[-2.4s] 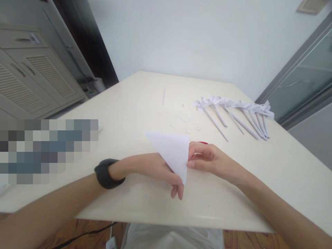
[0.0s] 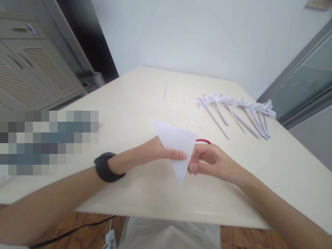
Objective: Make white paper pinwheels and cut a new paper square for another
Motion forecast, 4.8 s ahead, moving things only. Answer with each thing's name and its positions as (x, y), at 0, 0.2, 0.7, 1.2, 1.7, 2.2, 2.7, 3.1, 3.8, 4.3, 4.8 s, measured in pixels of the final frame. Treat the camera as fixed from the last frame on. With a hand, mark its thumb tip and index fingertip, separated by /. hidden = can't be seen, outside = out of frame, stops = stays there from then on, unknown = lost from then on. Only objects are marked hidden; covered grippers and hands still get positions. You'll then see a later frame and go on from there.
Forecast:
white paper square: (177, 147) (178, 147) (181, 151) (184, 139) (185, 139) (186, 139) (184, 134) (183, 137) (189, 151) (190, 150) (190, 146)
left hand: (186, 157)/(193, 148) (186, 157)/(193, 153) (188, 162)/(194, 151) (184, 144)/(187, 137) (188, 154)/(189, 127) (191, 155)/(189, 125) (183, 129)/(187, 126) (185, 136)/(185, 129) (190, 148)/(190, 149) (190, 150)/(187, 151) (193, 159)/(195, 159)
right hand: (191, 171)/(191, 170) (192, 162)/(194, 163) (198, 141)/(196, 149) (194, 145)/(200, 151) (193, 145)/(200, 151) (193, 145)/(202, 151) (194, 144)/(204, 152) (198, 139)/(202, 146) (195, 146)/(195, 147) (199, 143)/(198, 143) (205, 143)/(201, 142)

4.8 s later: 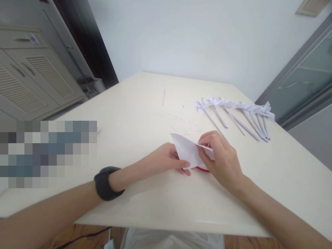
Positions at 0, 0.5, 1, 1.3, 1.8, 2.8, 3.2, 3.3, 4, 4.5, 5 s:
white paper square: (189, 151) (181, 144) (179, 142) (179, 142) (187, 145) (196, 151) stops
left hand: (192, 164)/(195, 165) (190, 157)/(194, 155) (188, 155)/(196, 149) (190, 152)/(196, 148) (190, 152)/(192, 156) (187, 154)/(185, 162) (188, 157)/(188, 165) (188, 159)/(188, 166) (187, 170)/(188, 169) (186, 170)/(187, 170) (185, 166)/(187, 168)
right hand: (204, 148)/(201, 147) (189, 160)/(183, 136) (183, 168)/(183, 134) unknown

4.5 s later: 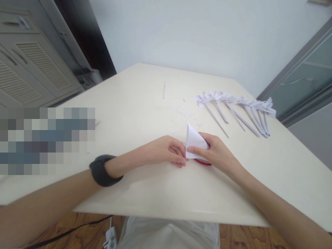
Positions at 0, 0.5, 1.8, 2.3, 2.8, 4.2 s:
left hand: (186, 163)/(187, 163) (185, 160)/(186, 161) (182, 157)/(182, 159) (178, 152)/(176, 155) (177, 153)/(175, 156) (181, 151)/(175, 153)
right hand: (190, 149)/(194, 150) (190, 148)/(193, 148) (190, 150)/(193, 145) (200, 137)/(201, 142) (200, 138)/(202, 143) (202, 134)/(204, 141)

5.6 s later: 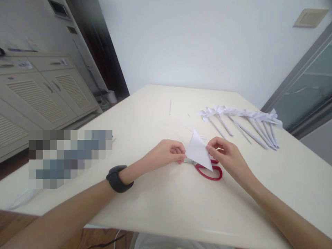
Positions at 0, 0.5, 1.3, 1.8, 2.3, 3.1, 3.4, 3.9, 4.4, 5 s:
left hand: (187, 157)/(184, 159) (184, 151)/(183, 153) (143, 129)/(135, 122) (143, 125)/(135, 123) (187, 152)/(190, 153) (186, 150)/(187, 152) (185, 152)/(186, 153) (185, 150)/(184, 154) stops
right hand: (209, 147)/(210, 152) (206, 151)/(207, 154) (207, 150)/(208, 155) (207, 150)/(207, 154) (205, 151)/(207, 155) (203, 152)/(204, 156) (204, 149)/(207, 155) stops

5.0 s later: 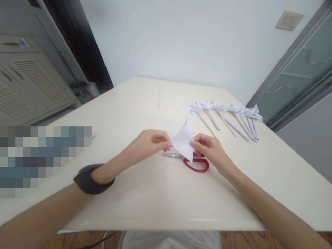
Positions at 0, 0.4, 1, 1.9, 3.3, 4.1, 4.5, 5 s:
white paper square: (184, 141) (183, 141) (184, 141) (183, 138) (179, 136) (180, 147) (176, 170) (174, 179)
left hand: (172, 144)/(171, 149) (171, 147)/(171, 151) (172, 145)/(171, 150) (173, 144)/(170, 149) (171, 146)/(168, 150) (172, 152)/(179, 150) (177, 145)/(179, 159) (180, 165)/(178, 167)
right hand: (192, 143)/(196, 149) (192, 143)/(197, 149) (192, 145)/(194, 150) (193, 143)/(192, 149) (193, 141)/(195, 148) (191, 146)/(194, 155) (185, 165)/(192, 172) (184, 170)/(188, 177)

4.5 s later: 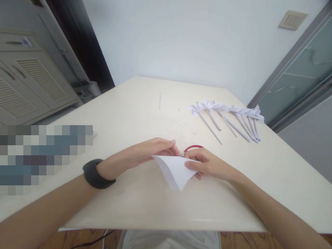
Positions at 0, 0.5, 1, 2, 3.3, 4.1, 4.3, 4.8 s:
white paper square: (177, 170) (175, 178) (175, 173) (178, 175) (176, 177) (173, 170) (173, 170) (170, 163)
left hand: (178, 144)/(180, 159) (181, 164)/(179, 167) (178, 161)/(177, 164) (178, 161)/(177, 164) (178, 164)/(176, 167) (176, 158)/(172, 162) (175, 158)/(171, 161) (172, 151)/(168, 155)
right hand: (186, 165)/(193, 172) (185, 170)/(189, 177) (184, 162)/(186, 165) (183, 162)/(183, 163) (187, 165)/(185, 166) (191, 158)/(190, 160) (191, 158)/(191, 160) (195, 152)/(195, 155)

